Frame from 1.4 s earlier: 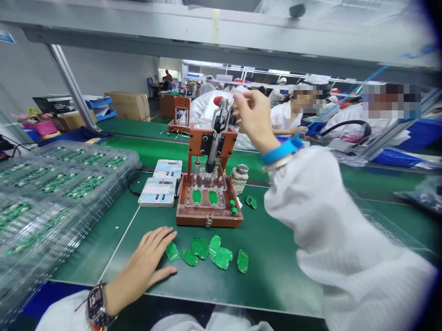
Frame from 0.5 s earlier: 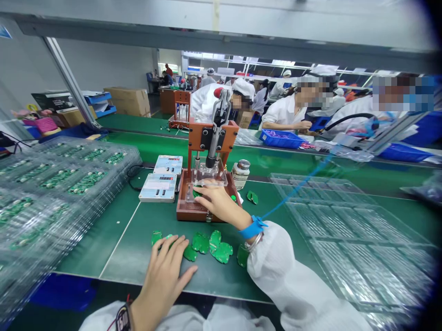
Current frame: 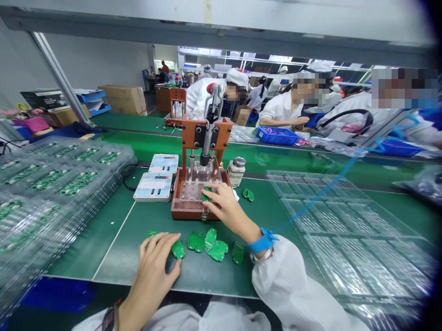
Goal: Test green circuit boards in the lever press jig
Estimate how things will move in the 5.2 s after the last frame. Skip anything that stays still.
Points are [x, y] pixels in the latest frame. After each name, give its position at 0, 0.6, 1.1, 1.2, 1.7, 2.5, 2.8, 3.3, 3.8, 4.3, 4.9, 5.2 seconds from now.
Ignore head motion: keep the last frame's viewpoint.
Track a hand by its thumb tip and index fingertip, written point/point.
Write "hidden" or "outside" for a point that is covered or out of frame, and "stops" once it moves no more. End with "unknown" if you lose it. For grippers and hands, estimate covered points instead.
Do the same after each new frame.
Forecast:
red-handled press lever: [211, 88] [211, 88] [211, 88] [211, 88] [211, 88] [211, 88] [211, 88] [211, 88] [211, 89] [217, 121] [211, 149] [213, 149]
green circuit board: [207, 193] [253, 194] stops
green circuit board: [206, 197] [258, 197] [259, 199] stops
green circuit board: [193, 241] [194, 241] [193, 241] [193, 241] [199, 215] [190, 190] stops
green circuit board: [200, 244] [200, 243] [199, 243] [199, 242] [207, 215] [209, 192] stops
left hand: [171, 255]/[181, 238] [191, 250]/[204, 228] [198, 250]/[207, 229] [198, 251]/[207, 229] [209, 219]/[211, 205] [199, 197]/[198, 181] [198, 198]/[197, 180] [193, 196]/[194, 175] [176, 182]/[177, 174] [166, 194]/[171, 170] [165, 198]/[173, 169] [159, 195]/[169, 168]
right hand: [204, 201]/[200, 191] [251, 197]/[252, 187] [252, 195]/[253, 186] [255, 194]/[256, 185] [208, 214]/[205, 200] [207, 190]/[210, 184] [207, 191]/[211, 189] [206, 192]/[209, 191] [227, 85]/[222, 97] [215, 123]/[208, 102] [204, 146]/[201, 156] [203, 146]/[201, 156]

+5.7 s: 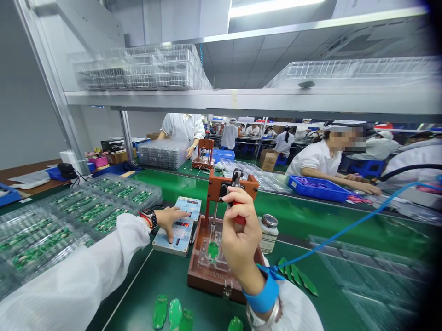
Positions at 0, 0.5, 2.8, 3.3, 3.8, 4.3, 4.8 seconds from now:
bunch of green circuit boards: hidden hidden [40, 230] [28, 228] [23, 240] stops
left hand: [172, 250]/[190, 217] [167, 232]/[176, 205] unknown

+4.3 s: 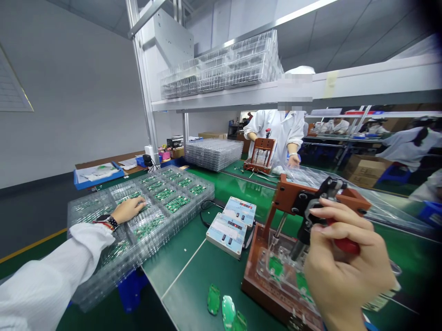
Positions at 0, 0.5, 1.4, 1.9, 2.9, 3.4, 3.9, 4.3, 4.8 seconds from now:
red-handled press lever: [345, 244] [344, 244] [342, 242] [342, 242] [342, 239] [339, 239] [328, 227] [354, 185] [333, 157]
bunch of green circuit boards: [142, 205] [141, 205] [131, 197] [240, 314] outside outside outside outside outside
left hand: [146, 203]/[145, 205] [146, 203]/[146, 201] [137, 188]/[141, 185] [253, 308]/[252, 286] outside outside outside outside outside
right hand: [310, 222]/[322, 236] [311, 224]/[323, 237] [312, 224]/[324, 237] [326, 240]/[324, 243] [324, 240]/[324, 240] [310, 232]/[324, 233] [327, 236]/[330, 224] [373, 160]/[350, 159] [398, 246]/[393, 245]

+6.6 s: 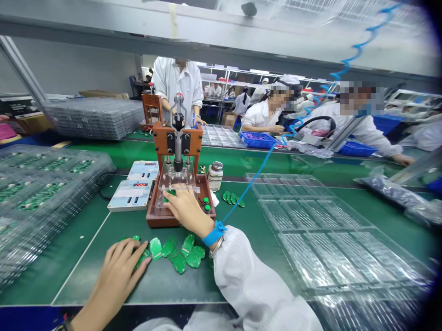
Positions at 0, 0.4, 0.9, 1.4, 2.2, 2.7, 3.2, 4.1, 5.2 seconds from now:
green circuit board: [170, 194] [164, 208] [166, 233] [179, 232] [237, 198] stops
green circuit board: hidden [200, 196] hidden hidden [229, 197] stops
green circuit board: [141, 257] [137, 261] [138, 261] [138, 262] [138, 263] [133, 230] [165, 195] stops
green circuit board: [168, 246] [168, 246] [168, 246] [168, 246] [168, 246] [154, 245] [168, 226] [192, 194] [188, 197]
left hand: [148, 259]/[149, 246] [135, 276]/[146, 252] [144, 273]/[148, 248] [144, 274]/[147, 251] [141, 277]/[148, 250] [142, 240]/[144, 215] [176, 203]/[174, 189] [171, 202]/[174, 194] [171, 204]/[172, 188]
right hand: [165, 204]/[163, 193] [196, 204]/[191, 196] [162, 253]/[152, 241] [176, 250]/[169, 240] [230, 195]/[234, 189] [147, 269]/[142, 250] [155, 252]/[153, 247] [196, 198]/[186, 191] [188, 203]/[185, 190]

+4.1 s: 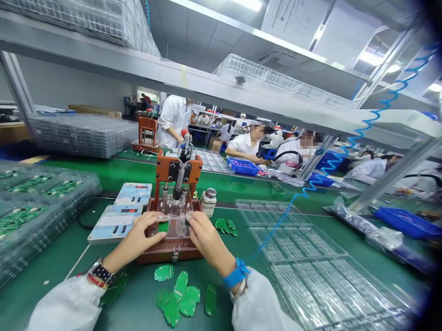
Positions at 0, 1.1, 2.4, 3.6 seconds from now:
red-handled press lever: [185, 134] [185, 134] hidden [182, 189]
left hand: [164, 231]/[167, 221] [165, 233]/[166, 215] [148, 217]/[151, 209] [132, 232]/[145, 198]
right hand: [192, 227]/[182, 219] [182, 233]/[180, 217] unknown

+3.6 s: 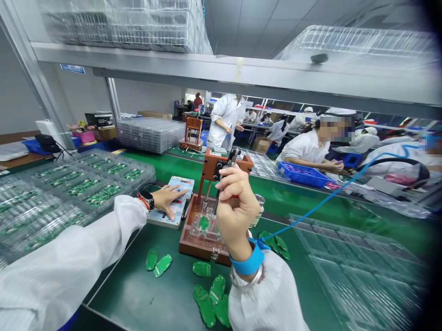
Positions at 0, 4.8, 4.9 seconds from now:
red-handled press lever: [233, 193] hidden [246, 193]

